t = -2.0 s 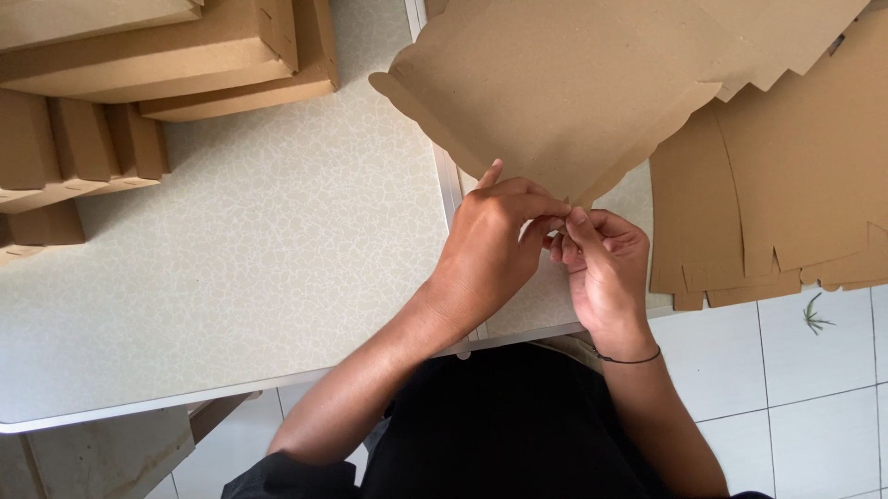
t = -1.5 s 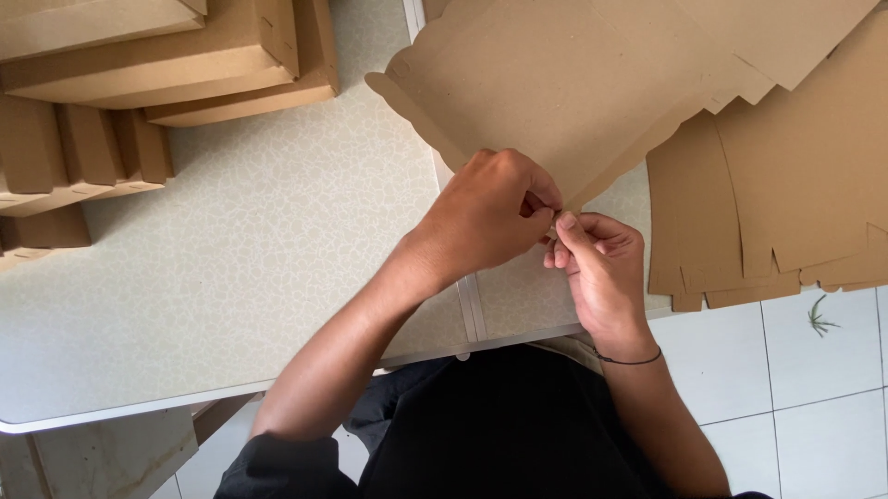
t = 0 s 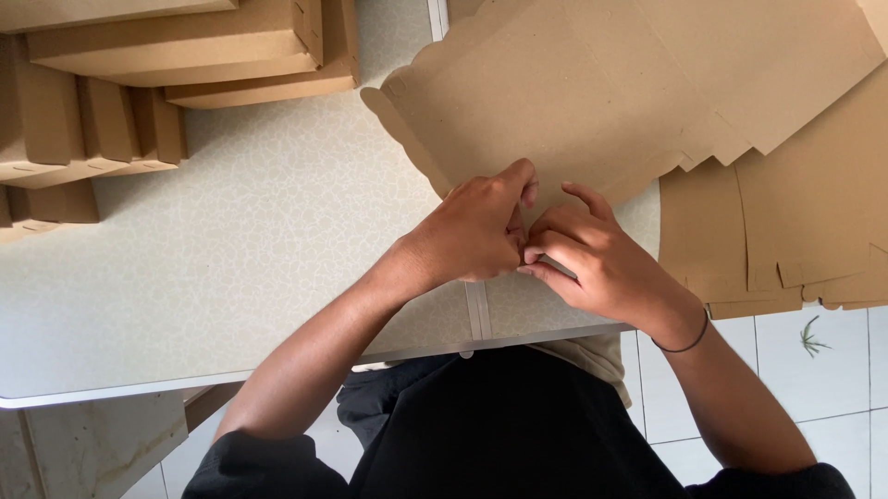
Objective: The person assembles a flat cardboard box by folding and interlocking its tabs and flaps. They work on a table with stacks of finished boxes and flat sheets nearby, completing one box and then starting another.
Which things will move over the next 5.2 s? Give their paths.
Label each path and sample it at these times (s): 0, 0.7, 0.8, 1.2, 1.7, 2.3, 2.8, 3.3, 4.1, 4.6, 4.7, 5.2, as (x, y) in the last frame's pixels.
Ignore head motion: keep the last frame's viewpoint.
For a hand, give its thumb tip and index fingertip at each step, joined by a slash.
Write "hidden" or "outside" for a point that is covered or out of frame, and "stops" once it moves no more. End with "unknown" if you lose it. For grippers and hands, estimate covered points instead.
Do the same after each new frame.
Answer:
brown cardboard box blank with scalloped lid: (631, 76) (610, 86) (608, 87) (628, 75) (613, 47) (626, 36) (620, 21) (681, 18) outside outside outside outside
left hand: (509, 251)/(533, 218) (485, 254)/(511, 229) (489, 244)/(513, 225) (340, 147)/(411, 120) (489, 189)/(500, 174) (601, 212)/(597, 227) (630, 216)/(629, 205) (715, 215)/(730, 218) (793, 119)/(853, 119) (796, 109)/(832, 104) (784, 107)/(833, 98) (789, 53)/(799, 55)
right hand: (523, 265)/(532, 254) (509, 266)/(511, 265) (506, 264)/(511, 265) (566, 277)/(567, 294) (750, 260)/(726, 242) (673, 217)/(680, 228) (658, 194)/(650, 206) (740, 232)/(855, 181) (837, 163)/(832, 168) (821, 141)/(811, 128) (805, 136)/(808, 129) (724, 120)/(840, 60)

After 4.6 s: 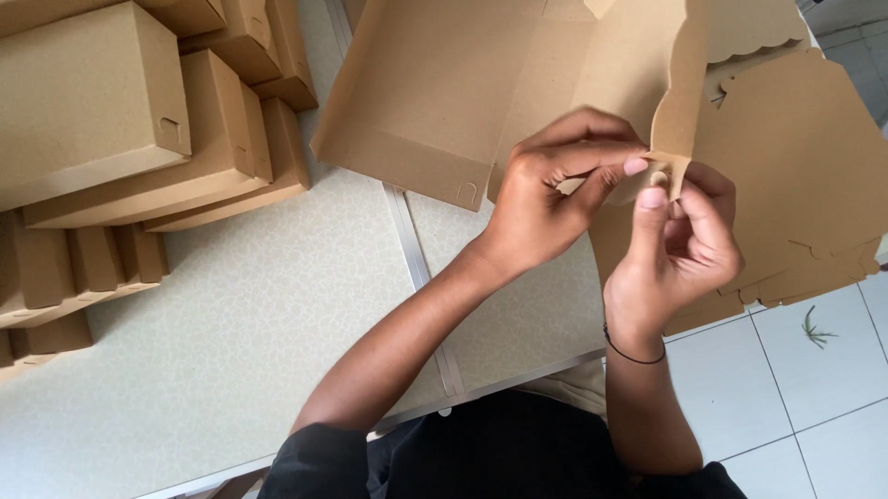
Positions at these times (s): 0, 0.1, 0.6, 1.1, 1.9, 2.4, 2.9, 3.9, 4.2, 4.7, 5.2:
brown cardboard box blank with scalloped lid: (534, 80) (532, 81) (513, 74) (530, 78) (517, 84) (526, 88) (517, 74) (496, 93) (490, 104) (482, 79) (488, 79)
left hand: (633, 162)/(652, 157) (625, 161)/(649, 153) (597, 132)/(610, 129) (620, 150)/(634, 106) (570, 150)/(578, 100) (525, 205)/(517, 190) (620, 144)/(609, 55) (577, 93)/(559, 65) (588, 65)/(573, 48) (572, 34)/(543, 22) (572, 42)/(547, 31)
right hand: (654, 184)/(651, 173) (641, 183)/(647, 175) (591, 175)/(657, 120) (622, 110)/(638, 139) (595, 121)/(613, 173) (631, 96)/(655, 161) (609, 112)/(618, 149) (573, 95)/(603, 109) (615, 95)/(611, 79) (596, 41)/(588, 49) (593, 48)/(584, 55)

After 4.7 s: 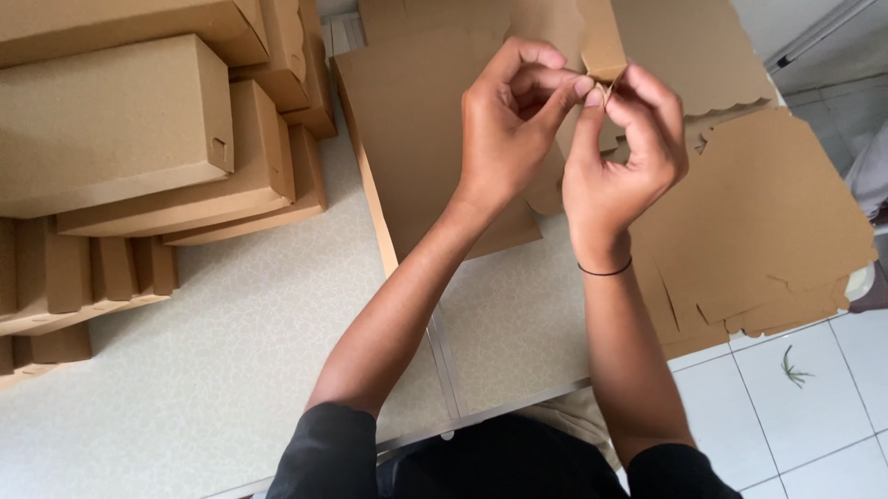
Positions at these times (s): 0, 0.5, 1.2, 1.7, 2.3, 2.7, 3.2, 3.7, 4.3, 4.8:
brown cardboard box blank with scalloped lid: (506, 118) (510, 118) (511, 82) (507, 83) (505, 83) (504, 86) (499, 91) (498, 100) (510, 106) (521, 106)
left hand: (586, 85)/(562, 74) (585, 91)/(564, 81) (575, 92)/(586, 83) (570, 89)/(578, 69) (578, 97)/(577, 62) (576, 98)/(552, 56) (581, 117)/(565, 60) (583, 132)/(580, 66) (608, 127)/(616, 61) (606, 121)/(597, 59)
right hand: (606, 92)/(600, 98) (603, 97)/(595, 103) (594, 96)/(590, 112) (595, 96)/(601, 101) (593, 98)/(600, 113) (591, 105)/(598, 111) (616, 127)/(614, 114) (648, 72)/(649, 129) (670, 71)/(678, 136) (673, 101)/(646, 124)

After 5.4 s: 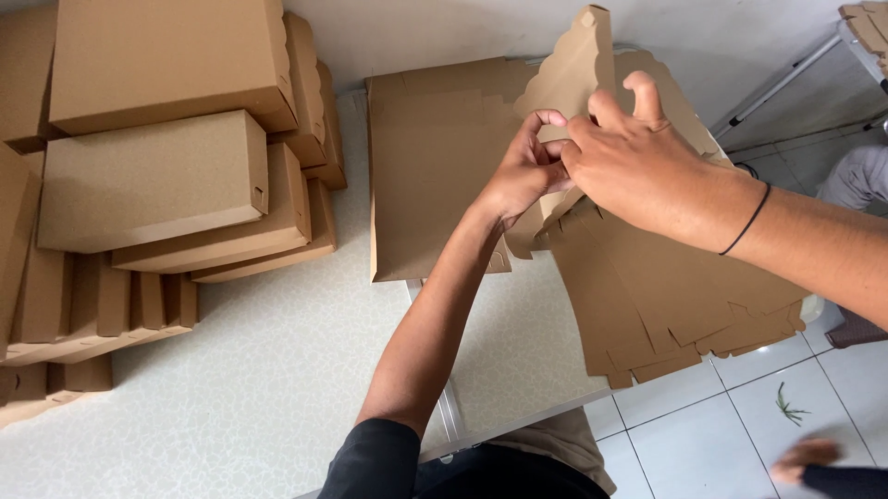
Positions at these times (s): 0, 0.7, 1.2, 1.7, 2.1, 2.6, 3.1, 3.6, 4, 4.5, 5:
brown cardboard box blank with scalloped lid: (511, 155) (523, 155) (518, 157) (516, 158) (526, 157) (513, 152) (475, 138) (442, 139) (469, 138) (496, 133) (485, 129)
left hand: (563, 176)/(565, 131) (596, 181)/(596, 187) (501, 280)/(514, 205) (492, 247)/(502, 256) (499, 224)/(506, 232) (467, 217)/(469, 220) (506, 222)/(499, 206) (470, 196)/(464, 200) (481, 201)/(468, 191) (462, 185)/(458, 177) (470, 138)/(457, 140)
right hand: (619, 148)/(600, 163) (629, 158)/(627, 175) (636, 120)/(635, 126) (652, 139)/(656, 134) (679, 146)/(690, 137) (669, 156)/(680, 155) (554, 80)/(550, 96) (494, 182)/(503, 125) (509, 71)/(517, 38) (584, 124)/(578, 120) (559, 116)/(503, 117)

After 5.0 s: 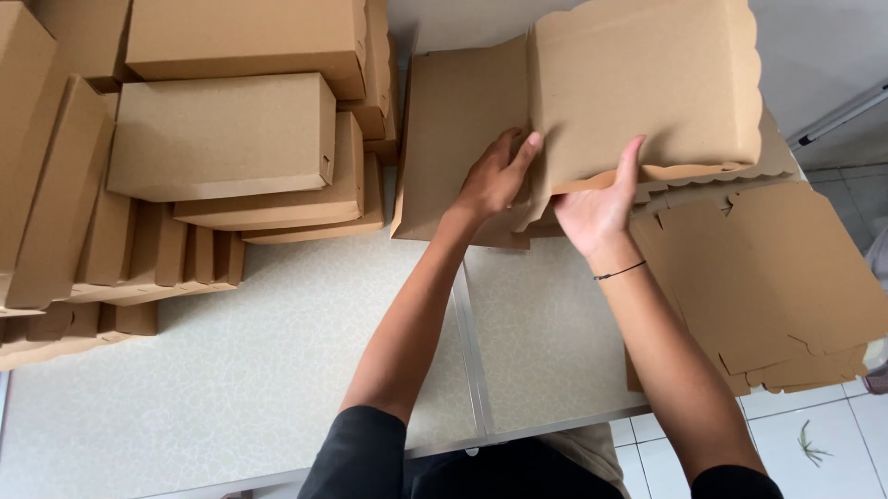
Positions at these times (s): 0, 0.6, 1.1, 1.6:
brown cardboard box blank with scalloped lid: (555, 125) (528, 136) (538, 134) (554, 130)
left hand: (538, 134)/(518, 132) (526, 124)/(517, 126) (519, 104)/(510, 126) (548, 152)/(529, 192)
right hand: (645, 122)/(575, 114) (578, 137)/(541, 146) (575, 150)/(548, 159) (619, 130)/(586, 132)

